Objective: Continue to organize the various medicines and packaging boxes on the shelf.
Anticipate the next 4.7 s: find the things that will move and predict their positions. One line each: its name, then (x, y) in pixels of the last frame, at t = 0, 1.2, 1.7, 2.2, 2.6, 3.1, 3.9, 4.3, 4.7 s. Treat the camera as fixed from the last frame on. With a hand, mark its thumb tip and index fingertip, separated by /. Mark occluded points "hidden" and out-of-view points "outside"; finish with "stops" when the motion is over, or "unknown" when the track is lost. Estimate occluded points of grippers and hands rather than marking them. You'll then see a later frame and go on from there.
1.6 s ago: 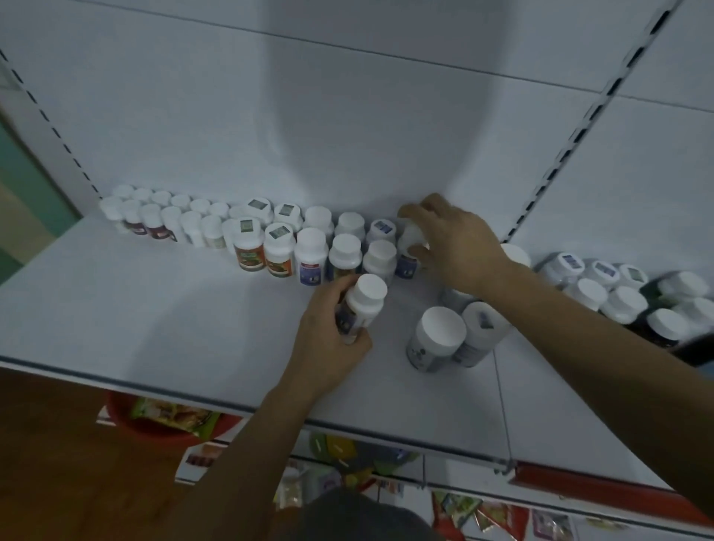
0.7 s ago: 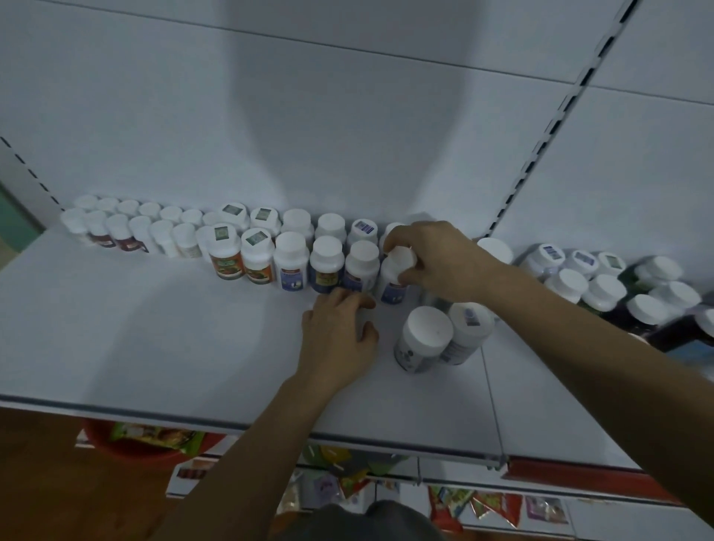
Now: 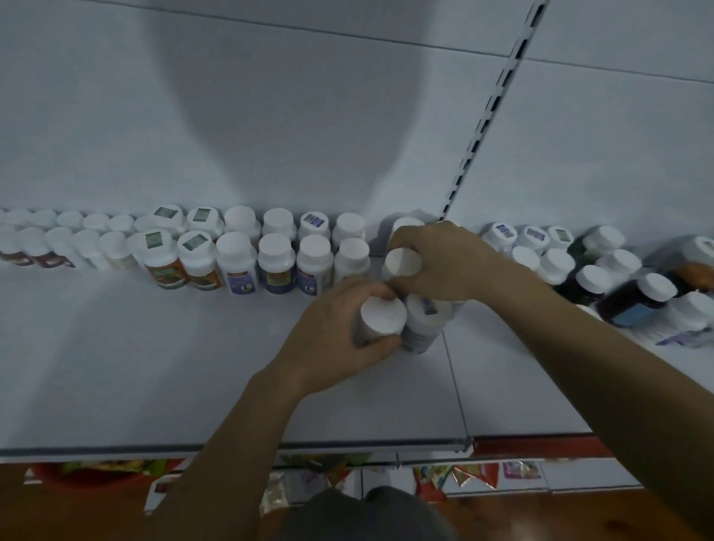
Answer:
wide white jar with plain lid: (380, 320) outside outside outside outside stops
wide white jar with plain lid: (402, 268) outside outside outside stops
wide white jar with sticker on lid: (425, 321) (425, 321) (425, 321) (425, 321) (425, 321) (428, 315) (434, 304) (436, 302) (469, 258)
white jar with plain lid and pale label: (450, 242) (450, 242) (450, 242) (450, 242) (450, 242) (450, 242) hidden hidden (552, 201)
left hand: (398, 339)/(394, 301) outside outside outside (600, 302)/(598, 271) (483, 289)/(475, 262) (458, 325)/(444, 273) (459, 318)/(448, 283) (492, 263)/(478, 218)
right hand: (387, 283)/(398, 259) outside outside outside (696, 268)/(696, 253) (558, 258)/(547, 232) (420, 248)/(402, 225) (425, 251)/(410, 222) (540, 187)/(548, 172)

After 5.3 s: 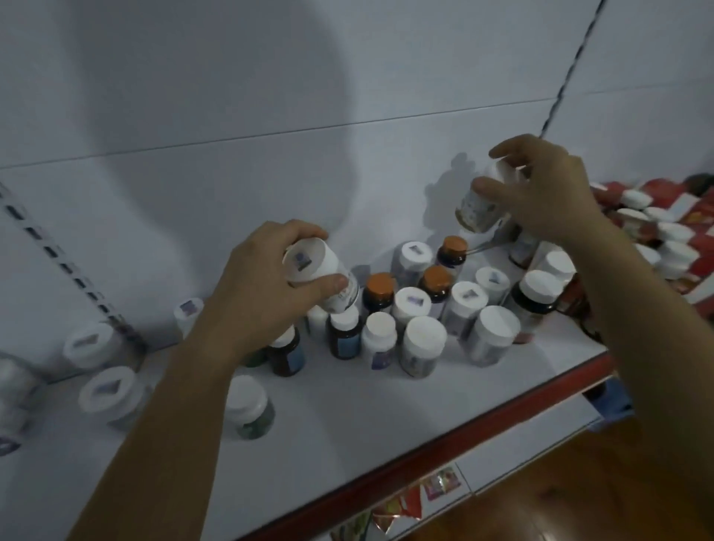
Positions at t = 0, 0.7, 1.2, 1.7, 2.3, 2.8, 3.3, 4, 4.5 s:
wide white jar with sticker on lid: (320, 273) (393, 268) hidden hidden hidden (388, 273) stops
white jar with plain lid and pale label: (486, 201) (493, 258) (495, 260) (495, 260) (495, 260) (495, 260) (495, 260) (495, 260) hidden
white jar with sticker on lid: (115, 397) (115, 397) (121, 401) (127, 405) (74, 404) (363, 267) (421, 230) (429, 221) (427, 211)
white jar with sticker on lid: (98, 348) (98, 348) (98, 348) (98, 348) (126, 288) (433, 188) (473, 231) (479, 242) hidden
left hand: (344, 279)/(328, 238) (392, 266)/(390, 236) (238, 296)/(225, 271) (144, 406)/(117, 394) (75, 398)/(27, 376) (377, 258)/(364, 233) (428, 235)/(428, 207) (426, 231)/(416, 200) (405, 268)/(400, 247)
right hand: (475, 178)/(492, 156) (478, 250)/(476, 226) (322, 264)/(316, 239) (145, 344)/(73, 322) (144, 300)/(114, 258) (429, 187)/(435, 152) (472, 237)/(476, 215) (474, 211)/(473, 188) (419, 218)/(432, 196)

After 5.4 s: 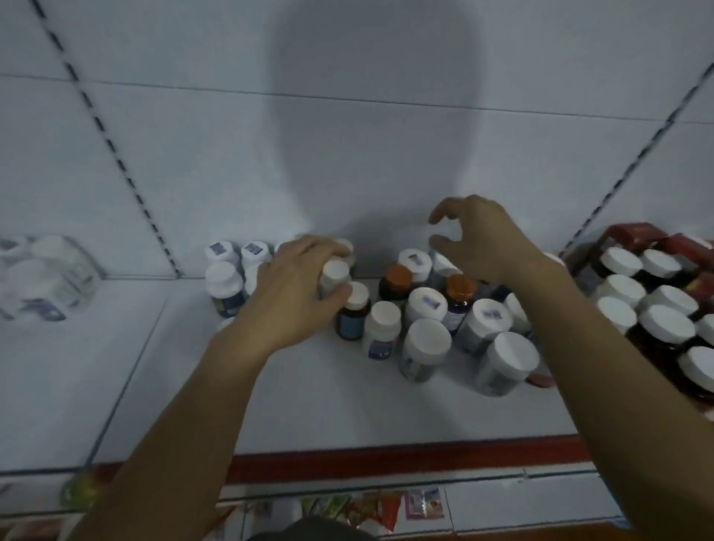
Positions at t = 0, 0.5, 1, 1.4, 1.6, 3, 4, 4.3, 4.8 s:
white bottle with green label: (233, 346) (233, 349) (211, 350) (139, 333) (51, 332) (71, 294) stops
white bottle with blue and yellow label: (225, 289) (225, 289) (220, 285) (182, 279) (133, 264) (87, 253) stops
small white bottle with blue cap sticker: (221, 253) (221, 253) (221, 253) (221, 253) (221, 253) (221, 253) (121, 265) (123, 255) (123, 255)
white bottle with green label: (255, 278) (255, 278) (255, 278) (255, 278) (255, 278) (255, 278) (255, 278) (255, 278) (252, 294)
left hand: (351, 286)/(347, 255) (231, 326)/(232, 305) (198, 323)/(226, 319) (129, 316)/(147, 295) (36, 315)/(57, 293) (31, 355)/(48, 324) (66, 357)/(80, 338) (114, 353)/(132, 341) (248, 266)/(268, 249)
right hand: (432, 236)/(432, 221) (236, 257)/(229, 243) (192, 292)/(199, 264) (160, 258)/(167, 241) (120, 251)/(122, 238) (47, 292)/(73, 261) (114, 264)/(114, 248) (154, 260)/(157, 239) (238, 282)/(262, 275)

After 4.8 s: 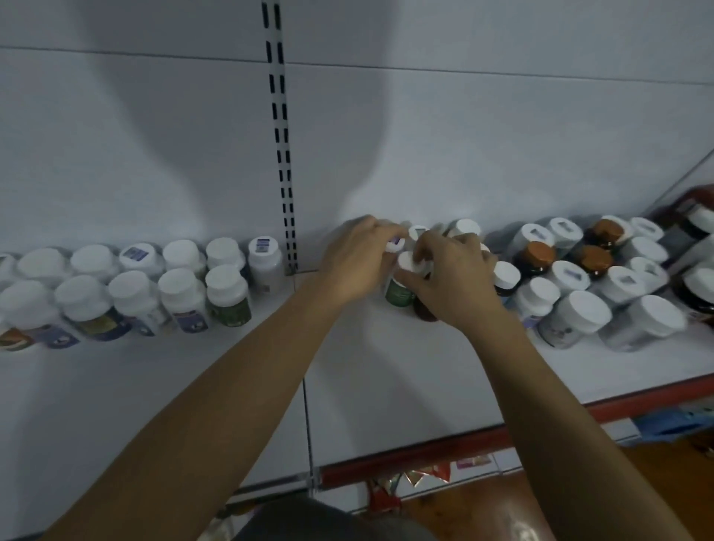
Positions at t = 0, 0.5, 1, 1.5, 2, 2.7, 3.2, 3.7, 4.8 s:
small white bottle with blue cap sticker: (390, 248) (281, 266) (271, 289) stops
white bottle with green label: (403, 280) (324, 270) (300, 259) (300, 249) stops
small white bottle with green cap sticker: (418, 235) (418, 235) (418, 235) (406, 249) (306, 288) stops
dark brown bottle with white cap: (425, 308) (425, 308) (425, 308) (425, 308) (425, 308) (425, 308) (425, 308) (449, 292) (456, 301)
slim white bottle with green label: (472, 261) (472, 261) (472, 261) (472, 261) (472, 261) (472, 261) (472, 261) (472, 261) (456, 260)
left hand: (391, 253)/(408, 233) (281, 261)/(290, 234) (266, 293)/(277, 263) (280, 288)/(280, 263) (280, 289)/(277, 259) (277, 267)/(280, 234) (416, 250)/(412, 222) (460, 292)/(462, 268) (479, 261)/(470, 243)
right hand: (398, 270)/(419, 261) (322, 254)/(332, 241) (300, 256)/(303, 238) (414, 246)/(410, 224) (304, 285)/(312, 265) (382, 265)/(381, 241) (520, 252)/(506, 237) (538, 276)/(534, 250) (473, 239)/(465, 220)

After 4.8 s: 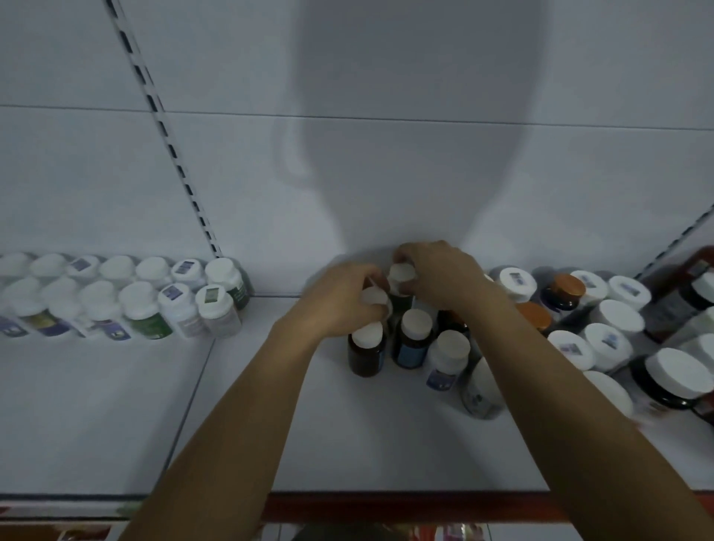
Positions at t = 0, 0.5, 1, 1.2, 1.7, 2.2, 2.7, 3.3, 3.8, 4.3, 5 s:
slim white bottle with green label: (375, 302) (275, 305) (251, 308) stops
slim white bottle with green label: (400, 283) (323, 285) (268, 273) (258, 273) stops
white bottle with purple label: (446, 360) (446, 360) (446, 360) (446, 360) (446, 360) (446, 360) (446, 360) (450, 359) (509, 314) (545, 315) (421, 275)
left hand: (389, 306)/(387, 286) (276, 304)/(284, 282) (240, 304)/(252, 282) (215, 301)/(226, 266) (219, 328)/(228, 264) (252, 294)/(272, 250) (369, 293)/(391, 265) (455, 365)/(472, 340) (519, 293)/(519, 277) (552, 306)/(558, 279) (416, 261)/(414, 233)
right hand: (401, 282)/(399, 261) (331, 283)/(328, 260) (264, 279)/(266, 254) (271, 284)/(264, 261) (246, 327)/(267, 263) (306, 313)/(311, 268) (514, 365)/(512, 321) (642, 351)/(642, 317) (625, 347)/(617, 325) (626, 351)/(627, 340) (424, 305)/(438, 255)

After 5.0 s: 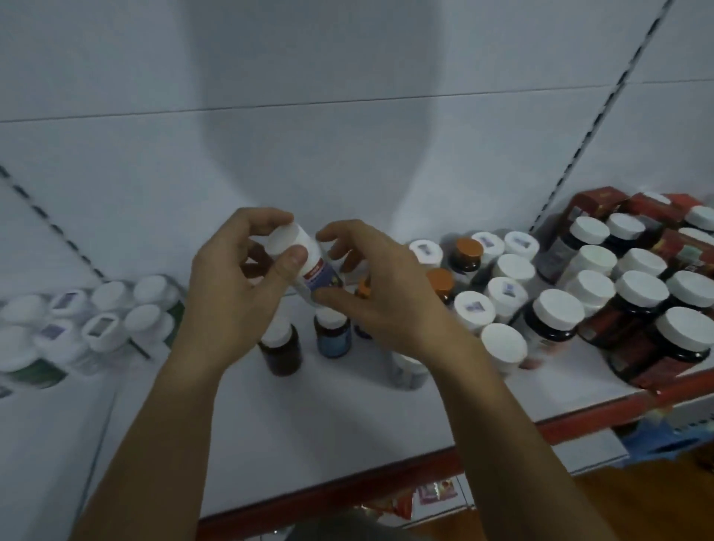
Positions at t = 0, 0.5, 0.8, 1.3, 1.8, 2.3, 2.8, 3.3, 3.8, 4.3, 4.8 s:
dark brown bottle with white cap: (280, 346) (280, 346) (280, 346) (280, 346) (280, 346) (213, 329) (197, 324) stops
white bottle with purple label: (305, 263) (166, 281) (203, 290) (196, 300) (160, 302) stops
dark bottle with light blue label: (332, 331) (332, 331) (332, 331) (332, 331) (332, 331) (332, 331) (332, 331) (327, 338) (226, 295) (220, 302) (220, 302)
left hand: (298, 250)/(291, 222) (89, 367)/(100, 365) (137, 405)/(146, 389) (130, 405)/(129, 391) (142, 405)/(136, 385) (168, 405)/(149, 392) (172, 401)/(158, 385) (209, 395)/(218, 352) (204, 396)/(210, 356) (203, 398)/(212, 353) (217, 381)/(223, 361)
right hand: (317, 292)/(323, 240) (166, 305)/(166, 259) (200, 308)/(201, 271) (195, 321)/(212, 272) (231, 336)/(221, 296) (194, 334)/(188, 301) (202, 314)/(204, 284) (319, 337)/(289, 314) (230, 292)/(220, 265) (255, 285)/(245, 261) (352, 287)/(351, 267)

